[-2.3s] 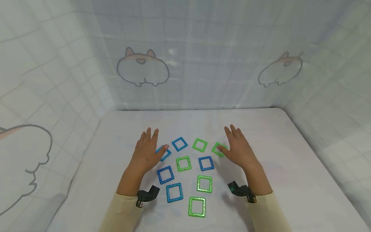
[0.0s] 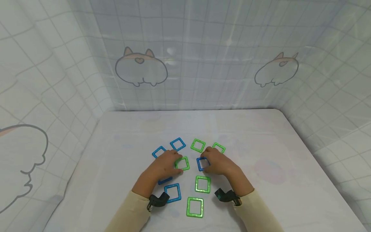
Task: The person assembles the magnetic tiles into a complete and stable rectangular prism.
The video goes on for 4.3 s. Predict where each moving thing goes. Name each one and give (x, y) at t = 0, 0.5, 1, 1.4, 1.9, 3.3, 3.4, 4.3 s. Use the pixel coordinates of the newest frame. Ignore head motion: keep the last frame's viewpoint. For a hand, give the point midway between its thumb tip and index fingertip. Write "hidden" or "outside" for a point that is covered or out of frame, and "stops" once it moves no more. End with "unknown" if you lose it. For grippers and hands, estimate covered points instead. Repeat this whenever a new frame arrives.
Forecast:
dark blue square magnetic tile: (165, 177) (165, 177) (165, 177) (165, 177) (165, 177) (165, 174) (165, 173) (166, 169)
right hand: (196, 166) (192, 166) (191, 166) stops

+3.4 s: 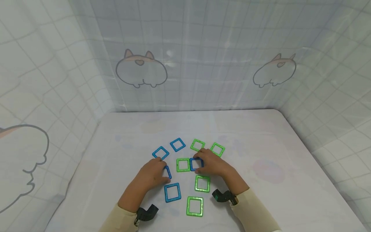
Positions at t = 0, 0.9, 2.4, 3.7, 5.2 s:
dark blue square magnetic tile: (165, 173) (166, 169) (170, 162) (176, 162) (176, 161)
left hand: (162, 176) (164, 170) (167, 162) (172, 162) (172, 161)

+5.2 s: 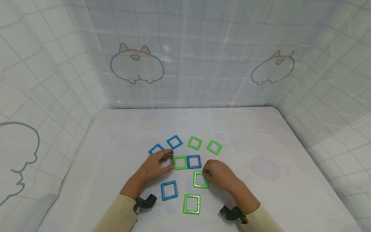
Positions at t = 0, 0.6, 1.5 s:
green square magnetic tile: (201, 180) (202, 172) (199, 167)
right hand: (199, 175) (200, 169) (198, 167)

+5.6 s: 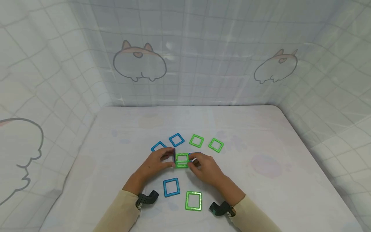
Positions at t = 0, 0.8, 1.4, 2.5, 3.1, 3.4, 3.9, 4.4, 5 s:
green square magnetic tile: (194, 201) (193, 199) (196, 186) (205, 166) (202, 164) (199, 165) (196, 165) stops
right hand: (183, 164) (190, 195) (193, 182) (204, 167) (200, 165) (196, 165) (194, 166) stops

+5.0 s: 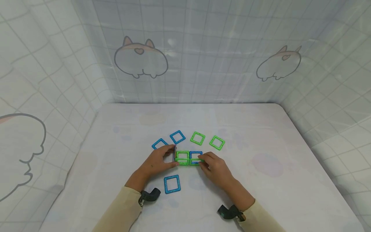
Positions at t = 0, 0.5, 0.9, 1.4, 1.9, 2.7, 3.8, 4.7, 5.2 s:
dark blue square magnetic tile: (196, 157) (196, 157) (196, 158) (195, 160) (195, 162) stops
green square magnetic tile: (197, 162) (197, 162) (196, 163) (194, 165) (193, 167) (193, 168) stops
green square magnetic tile: (217, 142) (217, 142) (217, 142) (216, 143) (217, 146) (207, 154) (199, 155) (193, 154) (189, 152)
right hand: (194, 163) (200, 157) (207, 152) (218, 142) (218, 146) (207, 152) (200, 156) (192, 155) (188, 153)

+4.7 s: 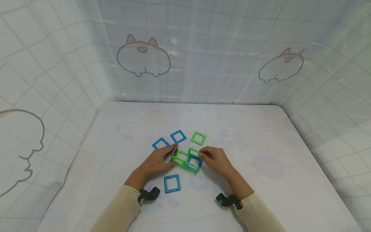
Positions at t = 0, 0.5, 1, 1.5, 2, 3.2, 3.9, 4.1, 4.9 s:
green square magnetic tile: (194, 154) (190, 152) (187, 151) stops
green square magnetic tile: (198, 139) (198, 139) (198, 139) (198, 139) (198, 139) (203, 139) (201, 142) (201, 144) (209, 149)
right hand: (193, 155) (189, 153) (186, 152) (182, 152) (182, 152) (199, 139) (200, 142) (201, 145) (209, 151)

